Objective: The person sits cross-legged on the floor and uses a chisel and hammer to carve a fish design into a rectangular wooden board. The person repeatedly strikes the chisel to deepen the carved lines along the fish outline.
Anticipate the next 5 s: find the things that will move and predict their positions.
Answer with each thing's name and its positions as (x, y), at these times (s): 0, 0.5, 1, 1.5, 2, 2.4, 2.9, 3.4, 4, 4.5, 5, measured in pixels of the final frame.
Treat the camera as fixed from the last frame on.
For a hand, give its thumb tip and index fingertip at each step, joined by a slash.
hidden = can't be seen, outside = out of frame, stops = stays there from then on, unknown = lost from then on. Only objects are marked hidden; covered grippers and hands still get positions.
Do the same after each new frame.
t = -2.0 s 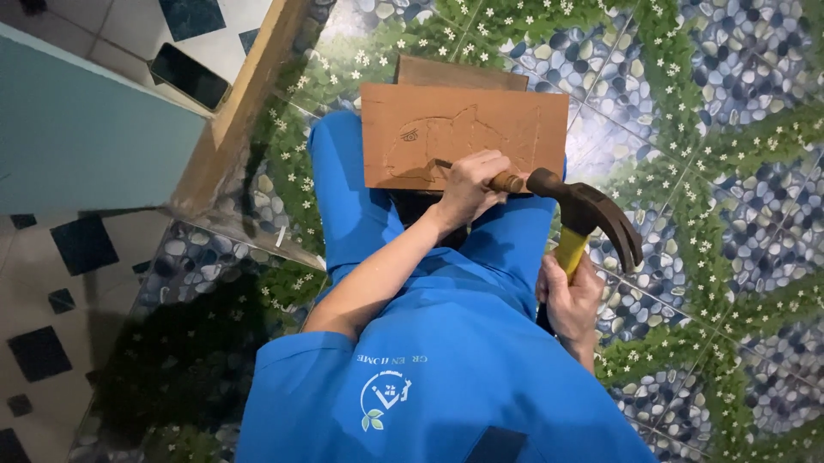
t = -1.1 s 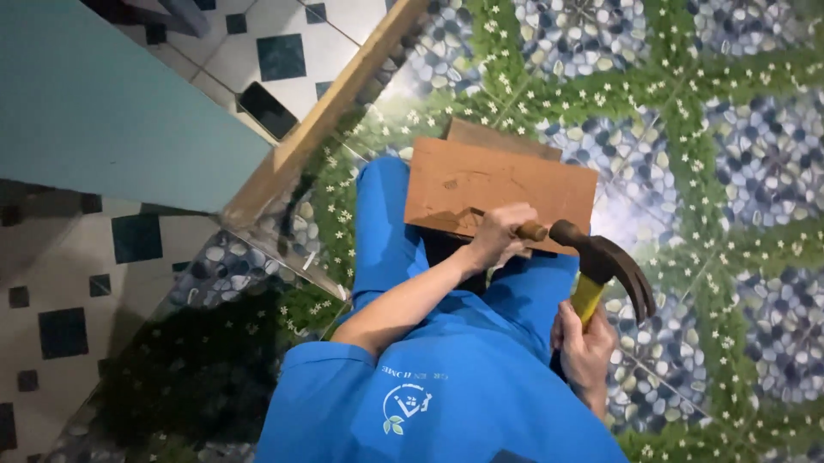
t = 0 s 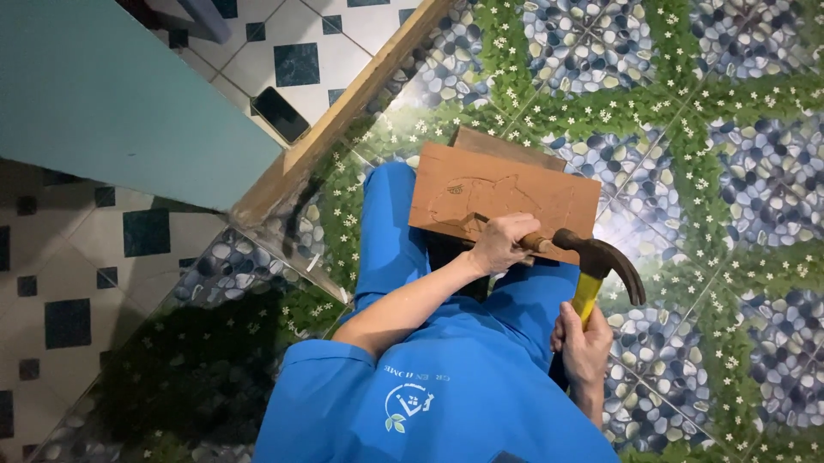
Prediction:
claw hammer with yellow and black handle: (587, 289) (587, 287) (586, 288) (580, 287) (579, 286) (581, 280) (554, 255) stops
wooden-handled chisel: (514, 234) (514, 234) (514, 235) (516, 238) (515, 238) (510, 235) (460, 187) (471, 239) (460, 259) (488, 208) (520, 269)
left hand: (547, 244)/(526, 242) (536, 248)/(530, 243) (531, 253)/(532, 244) (540, 250)/(536, 245) (545, 250)/(535, 245) (538, 252)/(537, 241) (475, 190)/(470, 182) (493, 250)/(504, 216) (486, 271)/(500, 237) (514, 221)/(499, 194) (557, 288)/(547, 285)
right hand: (567, 304)/(565, 316) (568, 302)/(565, 313) (566, 302)/(564, 312) (560, 303)/(559, 314) (561, 302)/(558, 313) (565, 290)/(560, 300) (545, 250)/(540, 255) (545, 252)/(537, 256) (545, 252)/(537, 256) (544, 257)/(539, 254) (541, 274)/(538, 268)

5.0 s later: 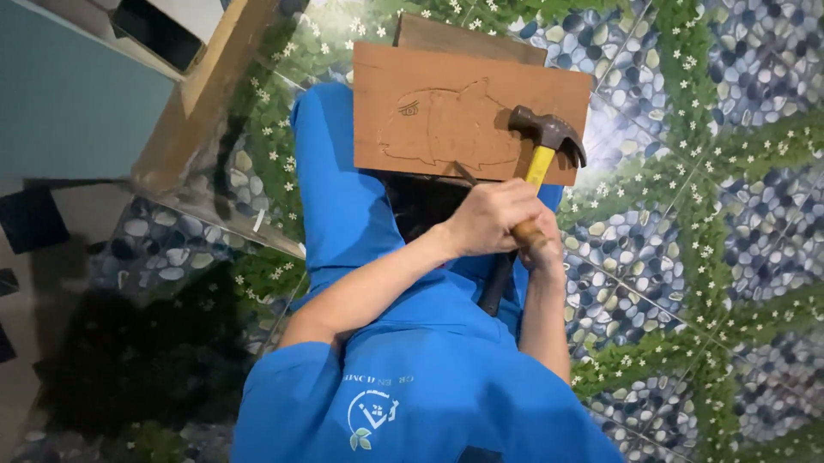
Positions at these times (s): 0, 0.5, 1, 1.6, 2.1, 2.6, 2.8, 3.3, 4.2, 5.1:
claw hammer with yellow and black handle: (536, 176) (538, 178) (580, 206) (591, 241) (572, 239) (568, 239) (574, 240) (569, 238) (566, 239) (583, 240)
wooden-handled chisel: (497, 206) (502, 210) (485, 208) (490, 235) (468, 94) (448, 75) (423, 50) (443, 71) (479, 35) (531, 34)
left hand: (544, 223)/(532, 222) (538, 241)/(537, 226) (527, 234)/(507, 233) (545, 258)/(513, 258) (498, 112)/(495, 96) (470, 71)/(476, 72) (445, 56)/(435, 49) (469, 76)/(465, 66) (507, 35)/(505, 21) (573, 40)/(571, 22)
right hand: (520, 198)/(515, 192) (516, 202)/(513, 197) (558, 220)/(549, 229) (568, 251)/(561, 258) (554, 244)/(550, 256) (551, 244)/(550, 260) (556, 244)/(554, 257) (553, 242)/(549, 254) (549, 244)/(550, 260) (564, 245)/(558, 254)

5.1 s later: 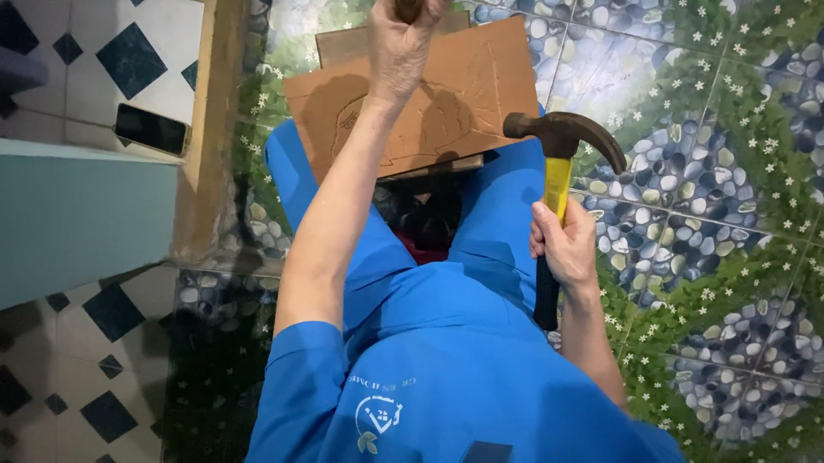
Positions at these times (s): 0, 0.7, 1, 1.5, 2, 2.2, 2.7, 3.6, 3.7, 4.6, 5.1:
claw hammer with yellow and black handle: (556, 192) (623, 191) (588, 191) (570, 183) (578, 202) (573, 205) (581, 202) (560, 186) (574, 196) (577, 195) (565, 206)
wooden-handled chisel: (404, 15) (475, 72) (469, 78) (466, 87) (463, 93) (461, 96) (457, 93) (458, 86) (455, 84) (458, 95) (448, 97)
left hand: (444, 4)/outside (512, 79)/(507, 63) (512, 84)/(498, 72) (517, 97)/(497, 85) (510, 97)/(490, 102) (501, 100)/(490, 99) (506, 87)/(485, 103) (500, 73)/(484, 92) (501, 76)/(482, 93) (505, 87)/(487, 102) (490, 80)/(475, 103)
right hand: (537, 204)/(536, 214) (589, 205)/(586, 221) (556, 201)/(557, 213) (547, 194)/(540, 211) (553, 215)/(542, 226) (553, 216)/(544, 230) (556, 214)/(548, 223) (539, 200)/(537, 216) (547, 204)/(540, 220) (550, 205)/(547, 223) (542, 213)/(537, 226)

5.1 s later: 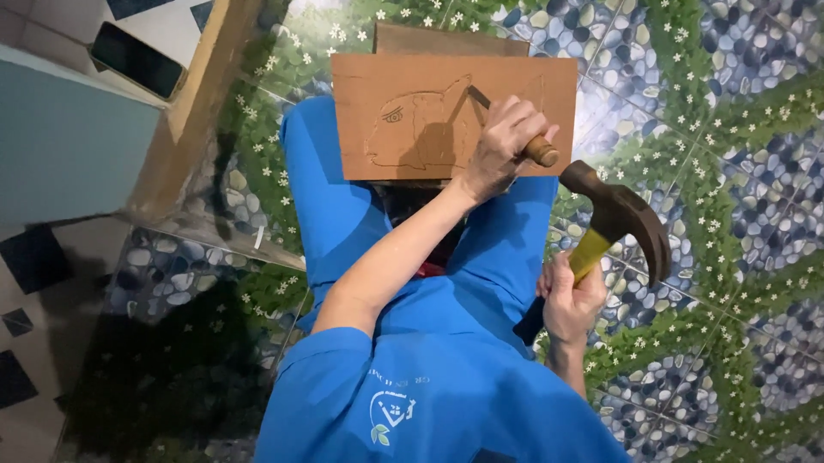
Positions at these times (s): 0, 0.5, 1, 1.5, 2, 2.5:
claw hammer with yellow and black handle: (587, 253) (584, 252) (579, 248) (581, 235) (589, 247) (589, 252)
right hand: (564, 255)/(555, 265) (560, 251)/(550, 264) (554, 247)/(542, 260) (552, 237)/(541, 255) (561, 249)/(551, 257) (560, 251)/(548, 262)

